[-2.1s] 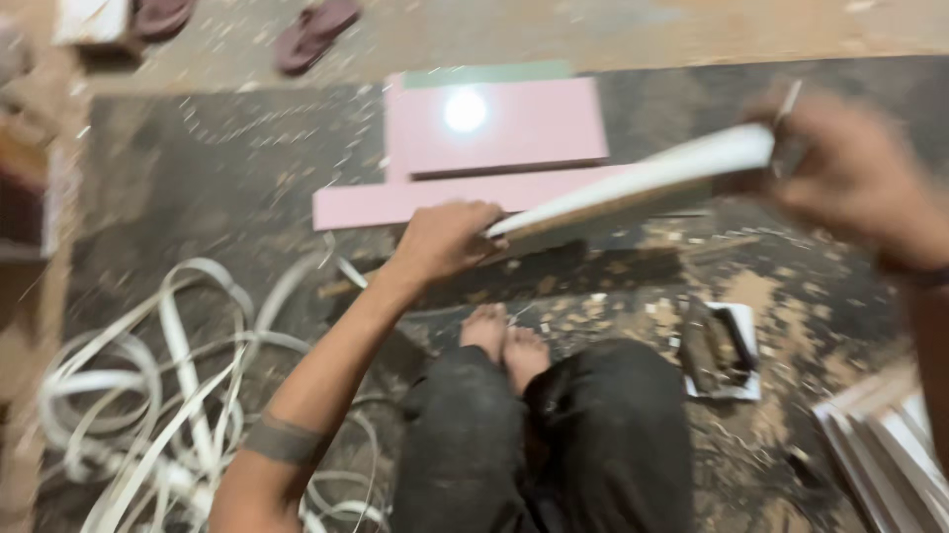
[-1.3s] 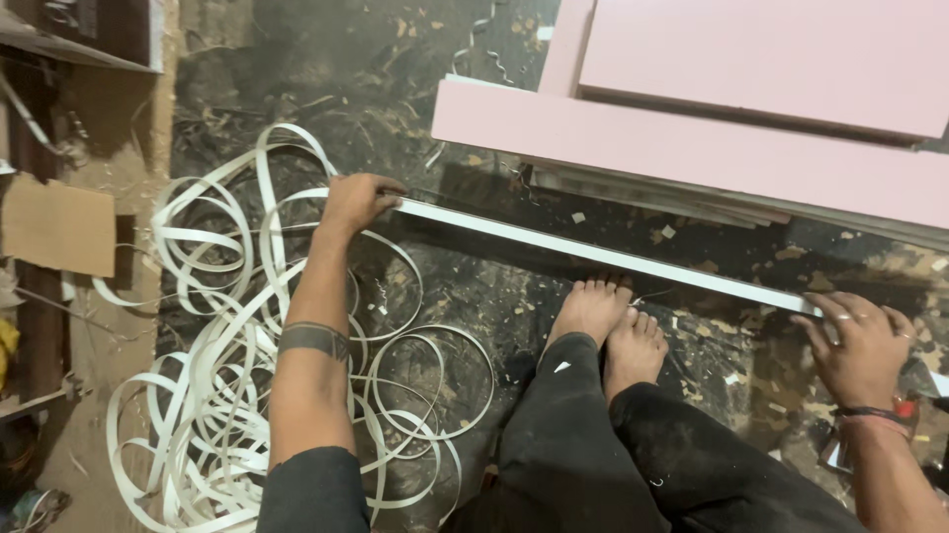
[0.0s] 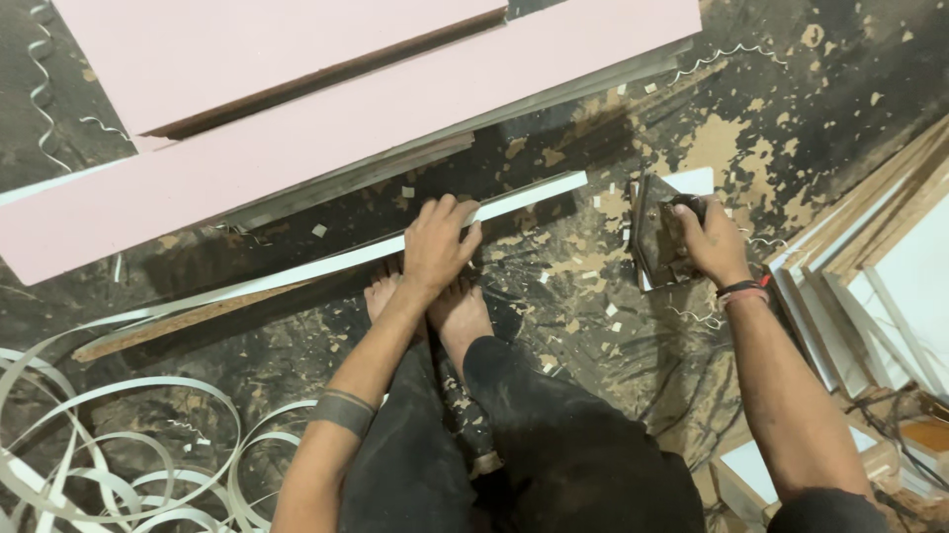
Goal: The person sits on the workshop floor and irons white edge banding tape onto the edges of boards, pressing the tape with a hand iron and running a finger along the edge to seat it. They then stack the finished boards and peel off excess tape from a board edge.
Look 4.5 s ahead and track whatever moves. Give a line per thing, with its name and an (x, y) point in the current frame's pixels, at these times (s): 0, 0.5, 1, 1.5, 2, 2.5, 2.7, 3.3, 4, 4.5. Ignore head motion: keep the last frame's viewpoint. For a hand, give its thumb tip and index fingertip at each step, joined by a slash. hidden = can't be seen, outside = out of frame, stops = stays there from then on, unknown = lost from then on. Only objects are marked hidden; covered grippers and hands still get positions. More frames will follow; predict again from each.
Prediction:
long narrow board: (334, 269) (352, 263) (342, 270) (339, 274) (323, 280) (317, 280) (316, 281) (322, 280) (372, 267) (371, 268)
white edge banding tape: (334, 264) (352, 259) (341, 267) (338, 270) (322, 278) (317, 280) (316, 281) (322, 279) (365, 268) (371, 266)
hand iron with black handle: (667, 232) (633, 186) (580, 189) (595, 180) (531, 201) (591, 186) (536, 197) (472, 220) (631, 183) (507, 210)
left hand: (479, 225)/(477, 206) (487, 221)/(486, 205) (487, 227)/(486, 210) (486, 228)/(485, 213) (443, 248)/(441, 230) (433, 256)/(434, 235) (435, 254)/(433, 237) (376, 273)/(371, 254) (441, 255)/(439, 244) (430, 258)/(430, 241)
right hand: (674, 200)/(692, 192) (643, 151)/(661, 148) (577, 162)/(603, 157) (592, 147)/(615, 125) (518, 183)/(544, 160) (577, 170)/(601, 150) (523, 192)/(542, 168) (447, 223)/(476, 197) (630, 135)/(643, 135) (506, 201)/(520, 185)

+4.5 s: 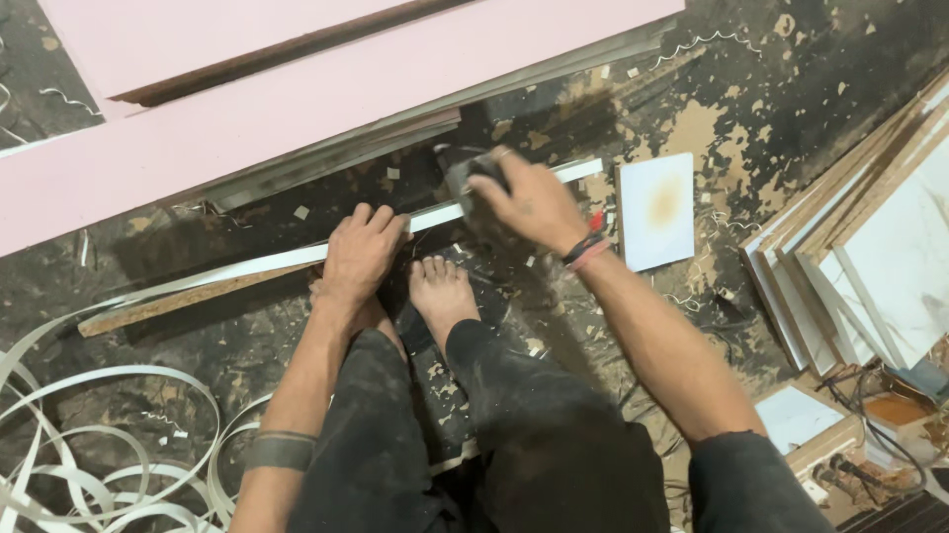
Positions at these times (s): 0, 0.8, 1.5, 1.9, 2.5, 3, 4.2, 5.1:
long narrow board: (344, 249) (357, 241) (339, 244) (313, 249) (394, 222) (403, 222) (403, 219) (385, 225)
white edge banding tape: (344, 247) (350, 243) (335, 246) (290, 257) (373, 229) (403, 222) (369, 230) (385, 228)
hand iron with black handle: (482, 190) (491, 187) (389, 223) (332, 240) (422, 212) (405, 214) (381, 220) (656, 208)
left hand: (406, 239)/(405, 222) (399, 239)/(400, 222) (305, 266)/(298, 253) (248, 277)/(246, 268) (335, 248)/(335, 240) (349, 249)/(341, 229) (341, 250)/(332, 234) (329, 252)/(323, 233)
right hand: (480, 178)/(495, 163) (483, 198)/(499, 173) (386, 249)/(397, 208) (320, 274)/(339, 237) (427, 233)/(456, 206) (395, 244)/(419, 207) (360, 209)/(398, 198) (678, 149)/(683, 160)

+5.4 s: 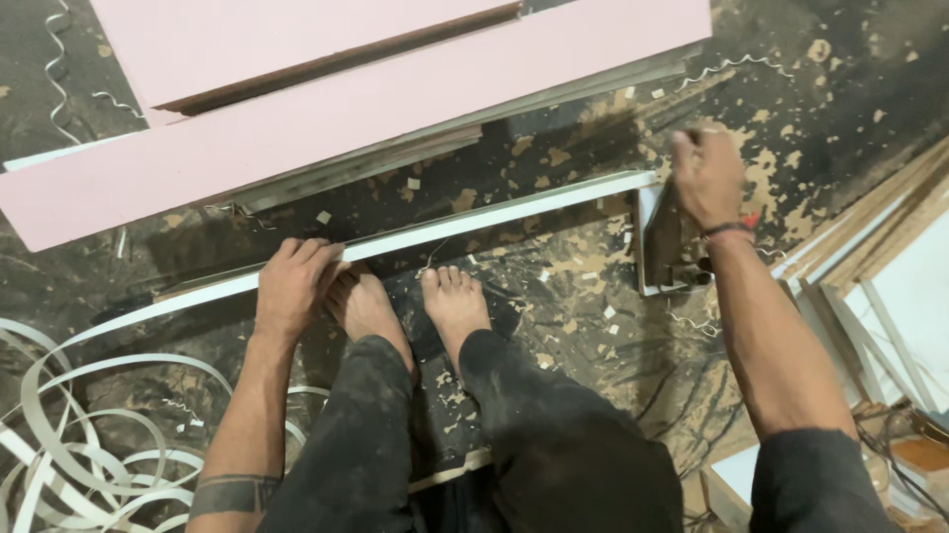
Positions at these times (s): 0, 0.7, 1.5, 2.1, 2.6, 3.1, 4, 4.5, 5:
left hand: (348, 263)/(343, 245) (338, 274)/(343, 256) (341, 273)/(339, 256) (342, 270)/(337, 252) (340, 273)/(335, 262) (338, 273)/(336, 257) (339, 271)/(334, 255) (336, 277)/(336, 267) (338, 269)/(335, 263)
right hand: (677, 136)/(685, 137) (364, 214)/(404, 211) (609, 127)/(616, 142) (554, 145)/(555, 161) (340, 245)/(356, 219) (539, 160)/(574, 183) (622, 346)/(584, 309) (501, 185)/(521, 167) (528, 218)/(548, 162)

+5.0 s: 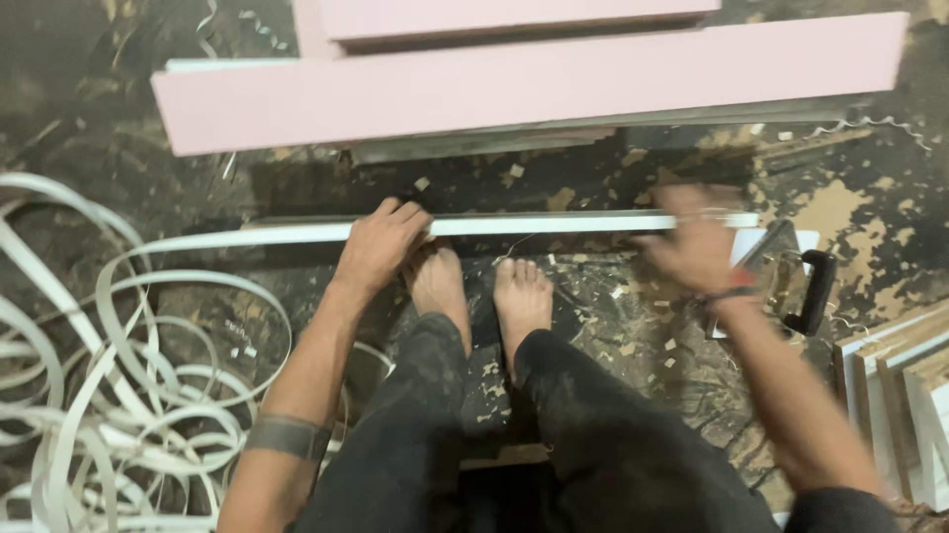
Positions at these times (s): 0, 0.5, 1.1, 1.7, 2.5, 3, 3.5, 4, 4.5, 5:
long narrow board: (504, 224) (501, 225) (676, 197) (691, 200) (686, 203) (679, 203) stops
white edge banding tape: (504, 227) (499, 227) (672, 199) (685, 202) (645, 206) (705, 199) (667, 207) (678, 207) stops
hand iron with black handle: (781, 278) (781, 278) (781, 278) (766, 284) (689, 211) (594, 216) (721, 196) (540, 217) (748, 191) (577, 210)
left hand: (422, 237)/(421, 230) (422, 237)/(421, 224) (453, 234)/(454, 219) (480, 236)/(481, 215) (475, 236)/(475, 219) (472, 236)/(475, 224) (470, 238)/(477, 222) (465, 243)/(472, 223) (473, 237)/(476, 216) (471, 235)/(474, 218)
right hand: (625, 231)/(655, 179) (475, 253)/(472, 187) (723, 203)/(730, 162) (802, 257)/(804, 254) (703, 178)/(724, 167) (602, 195)/(623, 178) (726, 165)/(753, 156) (523, 224)/(549, 197) (760, 150)/(792, 156) (589, 190)/(614, 177)

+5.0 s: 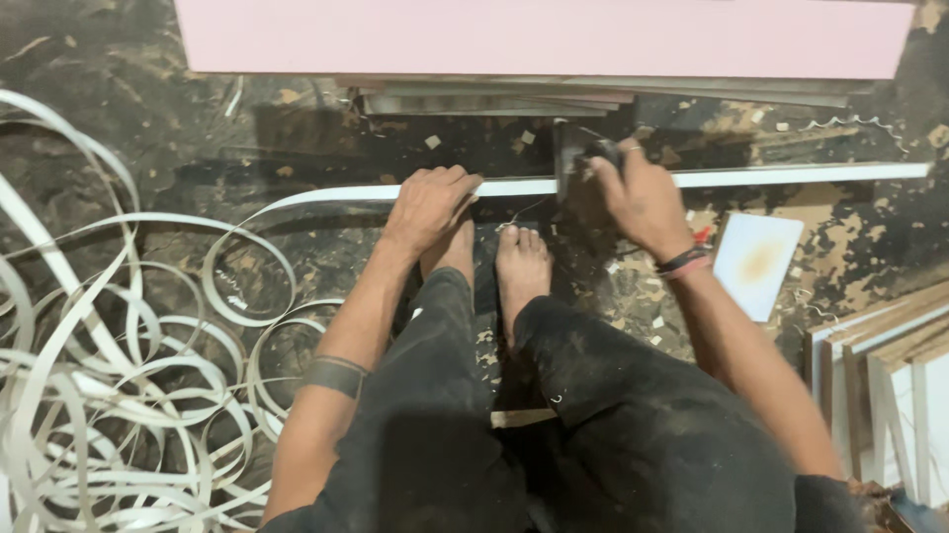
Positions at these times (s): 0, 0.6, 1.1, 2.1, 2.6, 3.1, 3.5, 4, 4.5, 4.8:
long narrow board: (690, 178) (658, 184) (669, 184) (673, 188) (665, 187) (665, 187) (678, 186) (701, 183) (708, 182) (710, 180)
white edge banding tape: (690, 181) (662, 183) (675, 183) (682, 185) (669, 186) (666, 185) (677, 187) (701, 185) (733, 181) (710, 181)
hand iron with black handle: (590, 175) (502, 191) (489, 193) (486, 197) (484, 197) (484, 195) (503, 192) (531, 189) (648, 191) (760, 227)
left hand: (479, 197)/(482, 181) (460, 186)/(453, 183) (470, 186)/(460, 186) (481, 180)/(472, 184) (415, 216)/(416, 212) (418, 201)/(416, 166) (463, 195)/(467, 165) (495, 209)/(492, 175) (497, 199)/(494, 181) (495, 199)/(491, 180)
right hand: (599, 159)/(622, 150) (515, 165)/(538, 165) (506, 165)/(528, 167) (504, 162)/(528, 162) (501, 165)/(525, 160) (501, 168)/(526, 163) (519, 174)/(544, 170) (543, 173)/(568, 172) (671, 156)/(695, 150) (792, 189)/(787, 201)

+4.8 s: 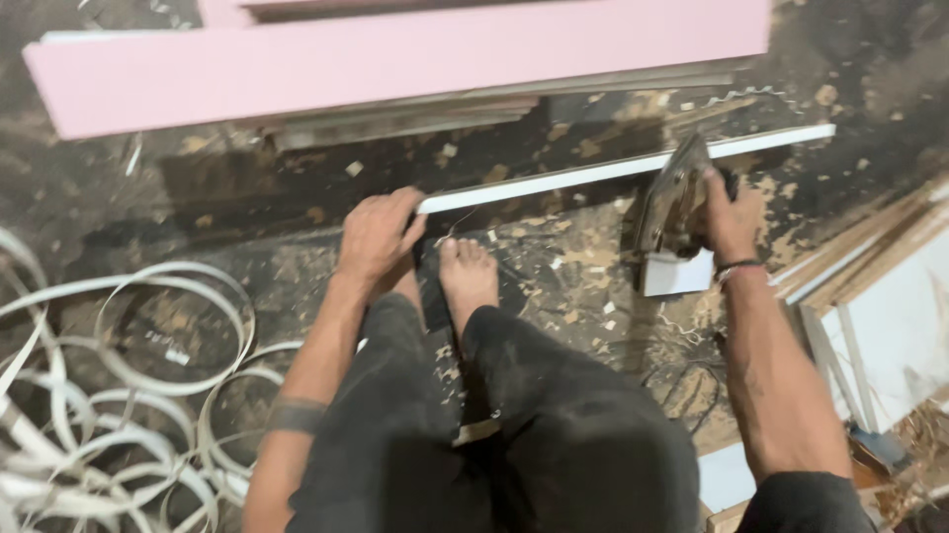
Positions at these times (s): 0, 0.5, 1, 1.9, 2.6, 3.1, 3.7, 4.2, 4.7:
long narrow board: (626, 167) (583, 171) (484, 210) (478, 212) (464, 211) (463, 209) (481, 209) (483, 207) (495, 206)
white edge banding tape: (626, 169) (583, 172) (485, 212) (479, 215) (465, 215) (463, 211) (481, 212) (483, 209) (495, 210)
hand iron with black handle: (682, 204) (680, 249) stops
left hand: (427, 214)/(420, 196) (348, 231)/(341, 211) (478, 196)/(459, 156) (268, 195)/(238, 180) (272, 266)/(222, 211) (238, 183)/(217, 176) (367, 257)/(352, 200) (276, 191)/(249, 183) (323, 209)/(296, 203)
right hand: (708, 164)/(707, 175) (651, 186)/(674, 164) (463, 229)/(463, 197) (462, 232)/(461, 205) (459, 217)/(454, 195) (430, 205)/(454, 199) (434, 190)/(456, 201) (383, 200)/(431, 212) (525, 155)/(554, 185)

